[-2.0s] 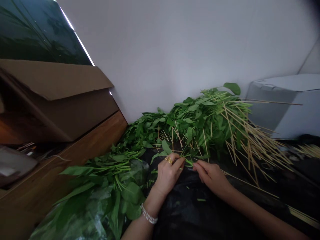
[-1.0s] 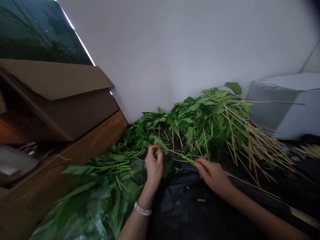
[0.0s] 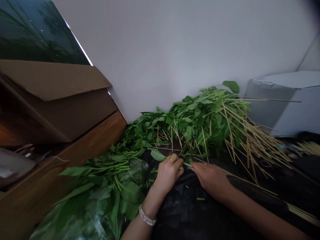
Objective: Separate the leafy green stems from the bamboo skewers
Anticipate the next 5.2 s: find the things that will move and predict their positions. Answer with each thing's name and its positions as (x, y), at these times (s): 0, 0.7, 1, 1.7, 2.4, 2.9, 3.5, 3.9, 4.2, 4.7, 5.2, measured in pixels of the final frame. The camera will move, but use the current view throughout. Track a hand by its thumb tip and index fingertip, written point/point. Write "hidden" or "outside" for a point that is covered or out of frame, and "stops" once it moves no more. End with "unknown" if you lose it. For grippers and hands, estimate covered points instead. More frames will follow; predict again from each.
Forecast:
leafy green stem: (175, 161) (176, 164) (175, 165) (181, 162) (188, 165) (187, 161) hidden hidden hidden hidden hidden
leafy green stem: hidden hidden hidden hidden hidden hidden hidden hidden hidden (69, 174) (147, 145)
left hand: (181, 166)/(185, 163) (184, 163)/(188, 161) (187, 170)/(193, 165) (176, 160)/(180, 164) (188, 167)/(188, 152) (192, 172)/(190, 158) (195, 171)/(190, 168) (185, 180)/(178, 174) (114, 189)/(120, 188) (103, 159)/(108, 155) (151, 159)/(160, 153)
right hand: (193, 168)/(192, 169) (194, 169)/(190, 166) (196, 168)/(194, 169) (193, 171)/(187, 172) (190, 179)/(186, 176) (200, 161)/(195, 158) (195, 170)/(192, 169) (194, 176)/(191, 177) (193, 176)/(191, 178) (193, 177)/(191, 178) (192, 173)/(189, 176)

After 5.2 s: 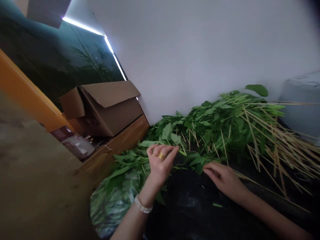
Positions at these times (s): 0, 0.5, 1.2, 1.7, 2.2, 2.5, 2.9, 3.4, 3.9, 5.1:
leafy green stem: (167, 140) (192, 143) (191, 149) (192, 150) (196, 149) (192, 151) (189, 156) (198, 149) (191, 155) (197, 178)
left hand: (170, 152)/(178, 147) (192, 161)/(198, 156) (188, 158)/(191, 155) (190, 161)/(193, 159) (174, 152)/(175, 151) (193, 164)/(197, 160) (195, 167)/(198, 165) (175, 152)/(179, 154) (198, 167)/(200, 164) (196, 169)/(201, 176)
right hand: (206, 170)/(203, 173) (205, 162)/(203, 169) (205, 168)/(209, 177) (207, 166)/(207, 174) (209, 164)/(209, 172) (207, 167)/(215, 177) (207, 169)/(212, 178) (208, 164)/(208, 173) (206, 167)/(209, 178) (209, 162)/(205, 166)

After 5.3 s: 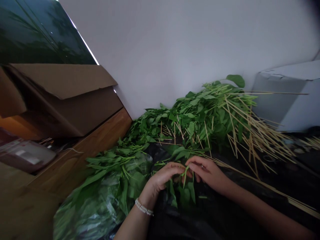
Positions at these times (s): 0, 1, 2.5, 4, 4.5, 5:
leafy green stem: (185, 183) (182, 189) (176, 187) (182, 153) (182, 153) hidden
bunch of leafy green stems: (119, 173) (119, 173) (119, 173) (121, 174) (93, 143) (174, 163)
left hand: (186, 171)/(191, 176) (187, 171)/(190, 177) (184, 162)/(189, 162) (125, 165)/(129, 159) (104, 130)/(107, 124) (178, 159)/(188, 148)
right hand: (189, 165)/(186, 167) (190, 165)/(191, 173) (192, 163)/(187, 158) (195, 172)/(190, 170) (195, 172)/(191, 171) (198, 168)/(194, 170)

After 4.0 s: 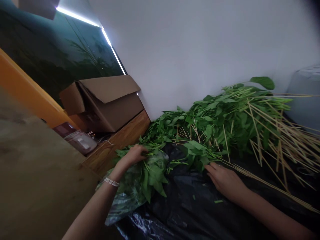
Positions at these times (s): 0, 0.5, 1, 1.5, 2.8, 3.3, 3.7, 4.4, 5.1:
bunch of leafy green stems: (142, 164) (126, 136) (189, 160) (188, 157) (186, 153) stops
leafy green stem: hidden hidden hidden hidden (195, 144) (193, 150) (192, 151) (190, 149) (195, 153)
left hand: (145, 158)/(149, 154) (133, 127)/(134, 122) (193, 158)/(203, 149) (194, 157)/(195, 156) (187, 151)/(189, 148) (195, 156)/(197, 151) (192, 156)/(195, 154) (166, 146)/(168, 147) (195, 158)/(198, 154)
right hand: (210, 173)/(205, 171) (210, 173)/(206, 171) (214, 169)/(209, 171) (206, 162)/(206, 153) (220, 149)/(219, 150) (214, 151)/(212, 154) (209, 157)/(207, 159) (208, 157)/(206, 160) (208, 160)/(207, 163)

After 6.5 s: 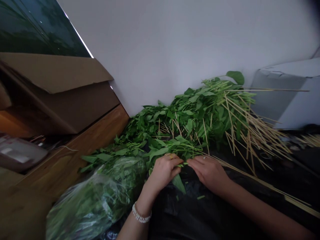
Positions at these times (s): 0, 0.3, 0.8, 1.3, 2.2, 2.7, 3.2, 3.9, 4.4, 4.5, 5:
leafy green stem: hidden hidden hidden hidden (177, 140) (178, 149) (178, 153) (177, 151) (180, 155) (181, 155) (177, 153)
left hand: (179, 167)/(186, 163) (173, 160)/(178, 160) (185, 160)/(189, 161) (187, 163)/(188, 163) (137, 144)/(142, 144) (169, 152)/(171, 149) (173, 157)/(176, 154) (159, 148)/(162, 146) (179, 160)/(182, 155) (179, 161)/(182, 157) (155, 148)/(160, 149)
right hand: (192, 164)/(187, 164) (192, 164)/(187, 164) (190, 165)/(189, 167) (194, 155)/(188, 149) (200, 150)/(196, 149) (200, 157)/(190, 155) (198, 158)/(189, 155) (197, 155)/(193, 153) (195, 159)/(188, 156) (195, 159)/(188, 155) (194, 159)/(191, 159)

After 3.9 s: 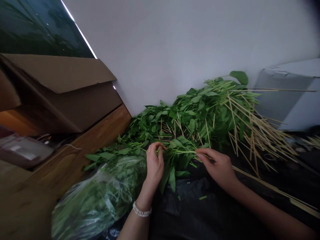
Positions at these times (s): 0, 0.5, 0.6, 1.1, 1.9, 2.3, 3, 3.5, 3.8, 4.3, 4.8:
leafy green stem: (179, 151) (182, 155) (183, 155) (179, 153) (184, 157) (184, 158) (179, 155) (183, 155) (184, 154) (182, 156) (185, 160)
left hand: (161, 148)/(165, 146) (181, 160)/(184, 155) (181, 161)/(184, 156) (157, 147)/(162, 149) (186, 163)/(188, 162) (187, 164)/(188, 164) (164, 149)/(168, 153) (183, 160)/(181, 151) (179, 158)/(182, 150) (179, 159)/(183, 150) (185, 162)/(187, 157)
right hand: (200, 155)/(196, 153) (197, 159)/(190, 156) (197, 159)/(191, 155) (197, 159)/(193, 159) (196, 160)/(190, 158) (193, 163)/(188, 158) (194, 162)/(189, 160) (195, 161)/(192, 157) (197, 158)/(193, 156) (196, 154)/(191, 160) (195, 156)/(195, 165)

